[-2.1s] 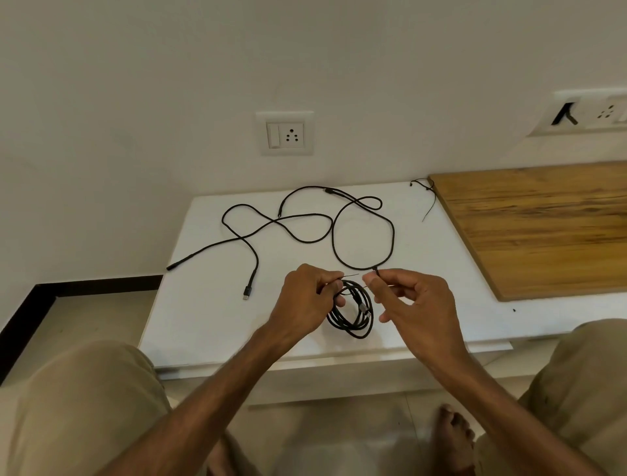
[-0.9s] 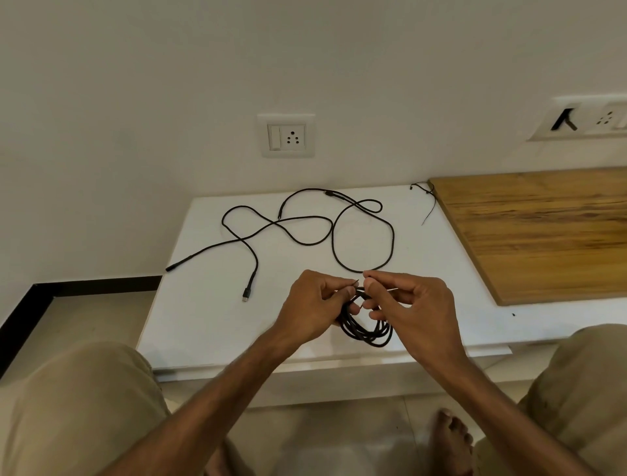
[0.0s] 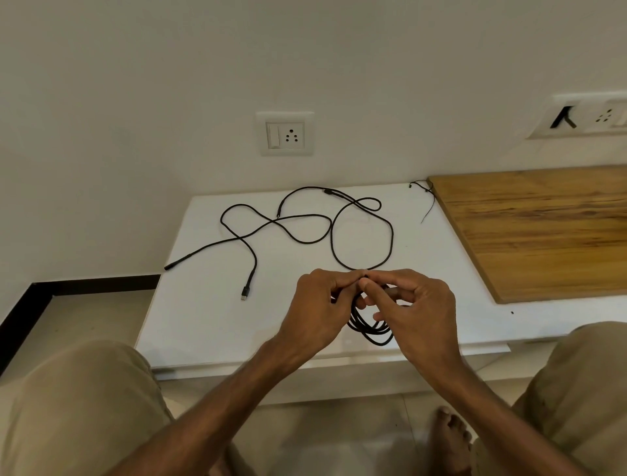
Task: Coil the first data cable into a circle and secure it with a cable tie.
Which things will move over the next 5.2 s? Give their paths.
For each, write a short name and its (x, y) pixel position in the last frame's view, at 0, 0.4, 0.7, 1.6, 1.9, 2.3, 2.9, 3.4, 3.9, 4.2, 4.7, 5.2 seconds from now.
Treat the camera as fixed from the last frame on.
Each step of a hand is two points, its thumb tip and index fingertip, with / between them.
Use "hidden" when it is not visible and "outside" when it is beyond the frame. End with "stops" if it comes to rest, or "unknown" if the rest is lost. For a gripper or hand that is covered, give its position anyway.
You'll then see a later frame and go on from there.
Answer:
black data cable with silver plug: (370, 317) (367, 319) (365, 322) (352, 321) (351, 328) (352, 325) (365, 324) (360, 316) (344, 303) (344, 303) (355, 306) (366, 313)
black cable tie: (360, 281) (359, 280) (360, 282) (355, 282) (374, 307) (371, 334) (394, 262) (384, 294) (392, 311) (391, 312) (395, 302) (367, 279)
left hand: (360, 277)/(374, 273) (359, 278)/(376, 272) (362, 280)/(378, 276) (350, 290)/(348, 313) (350, 293)/(352, 313) (353, 292)/(358, 302) (365, 296)/(365, 308) (357, 289)/(360, 310) (347, 282)/(355, 282) (343, 277)/(350, 287) (349, 283)/(354, 297) (358, 285)/(362, 300)
right hand: (367, 282)/(365, 271) (368, 282)/(365, 276) (369, 281)/(368, 276) (368, 281)/(364, 279) (353, 298)/(347, 291) (361, 302)/(355, 289) (367, 281)/(363, 282) (360, 291)/(358, 284) (362, 297)/(358, 292) (360, 298)/(357, 294) (368, 281)/(366, 280) (369, 270)/(367, 266)

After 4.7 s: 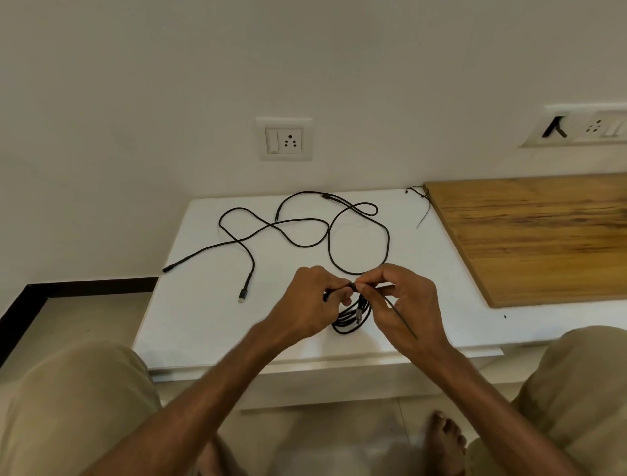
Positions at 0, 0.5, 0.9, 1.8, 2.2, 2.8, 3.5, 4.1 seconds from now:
black data cable with silver plug: (351, 309) (362, 316) (350, 308) (346, 312) (347, 311) (347, 311) (352, 289) (378, 280)
black cable tie: (391, 305) (362, 283) (394, 304) (361, 333) (362, 334) (360, 338) (369, 312) (393, 307)
left hand: (346, 286)/(351, 300) (354, 289)/(359, 303) (343, 280)/(350, 296) (347, 282)/(351, 290) (347, 279)/(350, 289) (349, 284)/(353, 280) (344, 283)/(341, 281) (351, 274)/(341, 261)
right hand: (364, 285)/(362, 283) (365, 273)/(363, 269) (357, 291)/(357, 277) (356, 296)/(350, 293) (357, 295)/(351, 294) (357, 294)/(351, 295) (369, 284)/(363, 282) (394, 278)/(389, 276)

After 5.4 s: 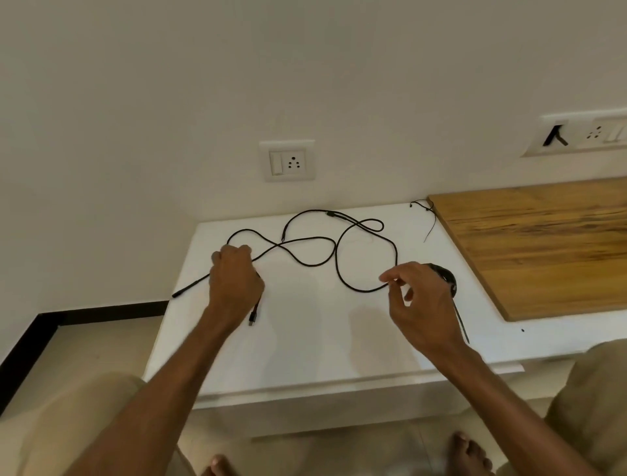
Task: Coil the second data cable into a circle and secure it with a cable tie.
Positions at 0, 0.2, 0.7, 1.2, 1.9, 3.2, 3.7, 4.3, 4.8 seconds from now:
black braided data cable: (266, 251) (262, 255) (278, 284) (304, 309) (329, 331) (334, 295) (319, 303) (347, 314) (339, 297)
left hand: (243, 278)/(242, 263) (223, 290)/(224, 281) (279, 297)/(278, 308) (302, 299)/(322, 288) (333, 267)/(346, 257) (331, 260)/(346, 270) (327, 266)/(343, 281) (344, 294)/(346, 322) (335, 271)/(350, 296)
right hand: (393, 287)/(383, 281) (377, 303)/(366, 299) (337, 309)/(332, 283) (331, 297)/(322, 301) (329, 311)/(311, 321) (352, 302)/(339, 318) (337, 340)/(316, 348) (369, 293)/(367, 299) (360, 319)/(348, 324)

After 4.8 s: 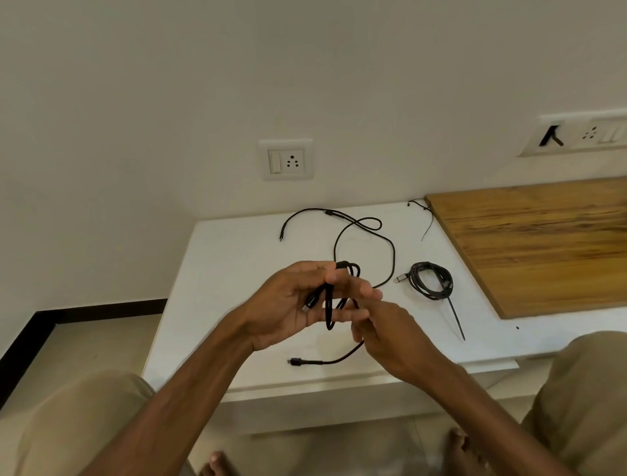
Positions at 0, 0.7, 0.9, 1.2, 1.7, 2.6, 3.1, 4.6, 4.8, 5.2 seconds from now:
black braided data cable: (336, 294) (247, 233) (263, 243) (321, 274) (311, 272) (337, 303) (320, 297) (343, 310) (352, 307) (370, 307)
left hand: (332, 269)/(347, 293) (235, 217)/(243, 220) (256, 229)/(265, 232) (315, 254)/(327, 263) (309, 247)/(310, 267) (338, 279)/(330, 304) (324, 264)/(333, 292) (338, 275)/(335, 292) (343, 269)/(347, 287) (360, 266)/(367, 289)
right hand: (356, 316)/(345, 322) (358, 316)/(345, 325) (350, 339)/(336, 331) (361, 286)/(354, 274) (341, 321)/(329, 334) (372, 293)/(361, 303) (326, 348)/(319, 356) (364, 282)/(353, 310) (376, 278)/(373, 294) (381, 273)/(383, 289)

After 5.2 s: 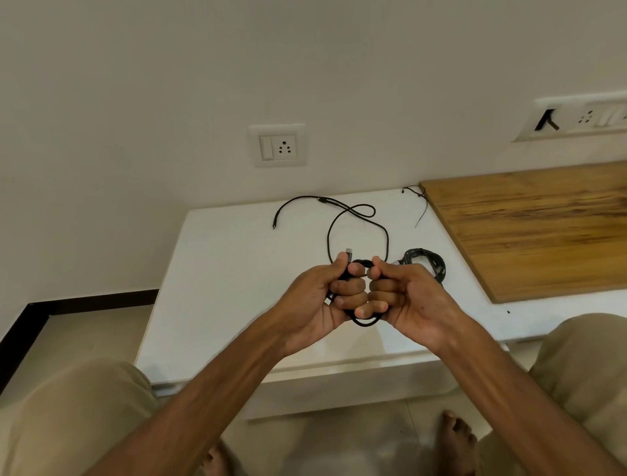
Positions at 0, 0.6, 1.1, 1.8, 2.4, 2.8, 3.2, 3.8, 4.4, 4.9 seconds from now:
black braided data cable: (362, 292) (357, 307) (338, 327) (350, 309) (348, 298) (334, 289) (329, 289) (332, 297) stops
black hooked cable tie: (426, 202) (426, 202) (426, 202) (426, 202) (426, 202) (426, 202) (413, 200) (407, 211) (455, 212) (455, 212)
left hand: (351, 252)/(358, 275) (338, 269)/(348, 297) (334, 280)/(340, 307) (342, 281)/(351, 302) (334, 273)/(342, 286) (322, 269)/(328, 284) (318, 269)/(325, 284) (321, 279)/(326, 294) stops
right hand: (373, 258)/(374, 275) (361, 274)/(361, 300) (338, 286)/(341, 281) (350, 279)/(345, 284) (357, 262)/(352, 271) (420, 229)/(416, 218) (414, 231)/(416, 233) (412, 239)/(405, 240) (427, 207)/(423, 187) (429, 203)/(430, 209)

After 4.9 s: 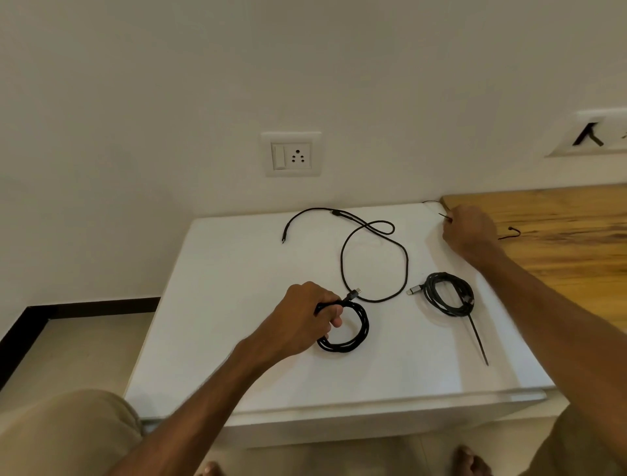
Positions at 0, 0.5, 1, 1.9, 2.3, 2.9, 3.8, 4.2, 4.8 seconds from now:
black braided data cable: (343, 326) (346, 338) (345, 319) (337, 310) (342, 304) (345, 307) (330, 311) (333, 315) (346, 327)
black hooked cable tie: (508, 236) (508, 236) (439, 273) (340, 328) (383, 367) (345, 308) (330, 318) (335, 321) (348, 317)
black hooked cable tie: (443, 209) (421, 243) (414, 240) (427, 247) stops
left hand: (333, 304)/(340, 322) (339, 314)/(346, 330) (332, 299)/(340, 311) (328, 290)/(336, 302) (334, 286)/(335, 299) (338, 289)/(338, 279) (321, 291)/(317, 291) (327, 297)/(324, 292) (343, 303)/(337, 299)
right hand: (452, 221)/(454, 227) (437, 255)/(442, 270) (428, 240)/(409, 260) (350, 310)/(350, 321) (362, 307)/(347, 307) (355, 294)/(349, 313) (353, 310)/(348, 317) (365, 284)/(355, 289) (359, 292)/(351, 290)

